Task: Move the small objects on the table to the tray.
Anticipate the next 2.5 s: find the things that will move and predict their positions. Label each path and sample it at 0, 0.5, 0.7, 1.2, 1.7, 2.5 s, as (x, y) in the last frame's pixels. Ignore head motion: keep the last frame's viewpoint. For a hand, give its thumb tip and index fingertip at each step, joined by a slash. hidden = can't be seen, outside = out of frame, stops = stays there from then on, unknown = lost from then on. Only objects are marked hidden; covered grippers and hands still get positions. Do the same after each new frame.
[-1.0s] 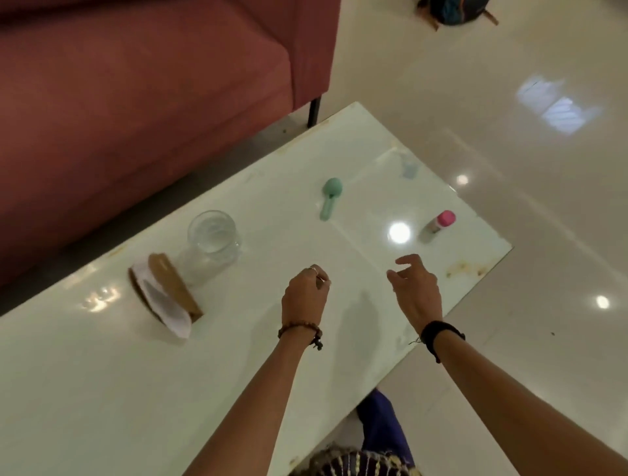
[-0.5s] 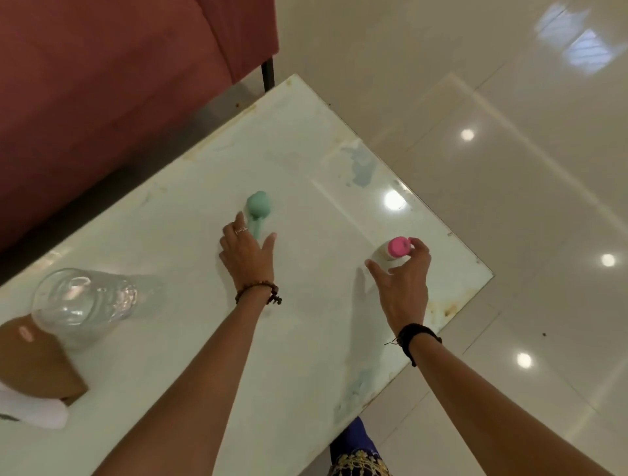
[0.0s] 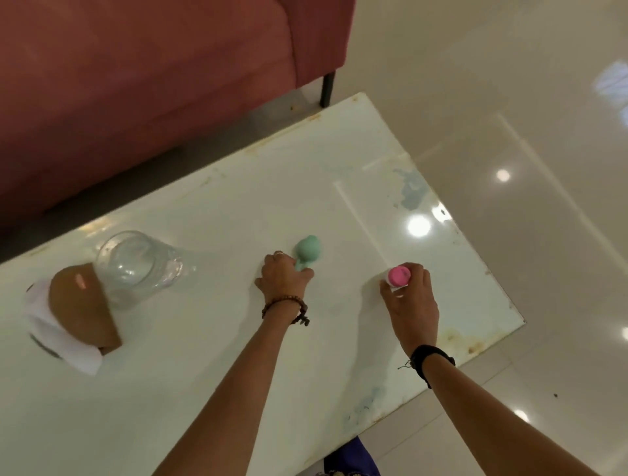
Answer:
mint green measuring spoon: (305, 256) (242, 336) (141, 426) outside outside outside
small white bottle with pink cap: (397, 278) (292, 336) (191, 406) outside outside outside
left hand: (305, 270)/(290, 264) (246, 355)/(234, 342) (136, 457)/(134, 431) outside outside outside
right hand: (381, 281)/(396, 274) (277, 347)/(290, 330) (178, 427)/(187, 403) outside outside outside

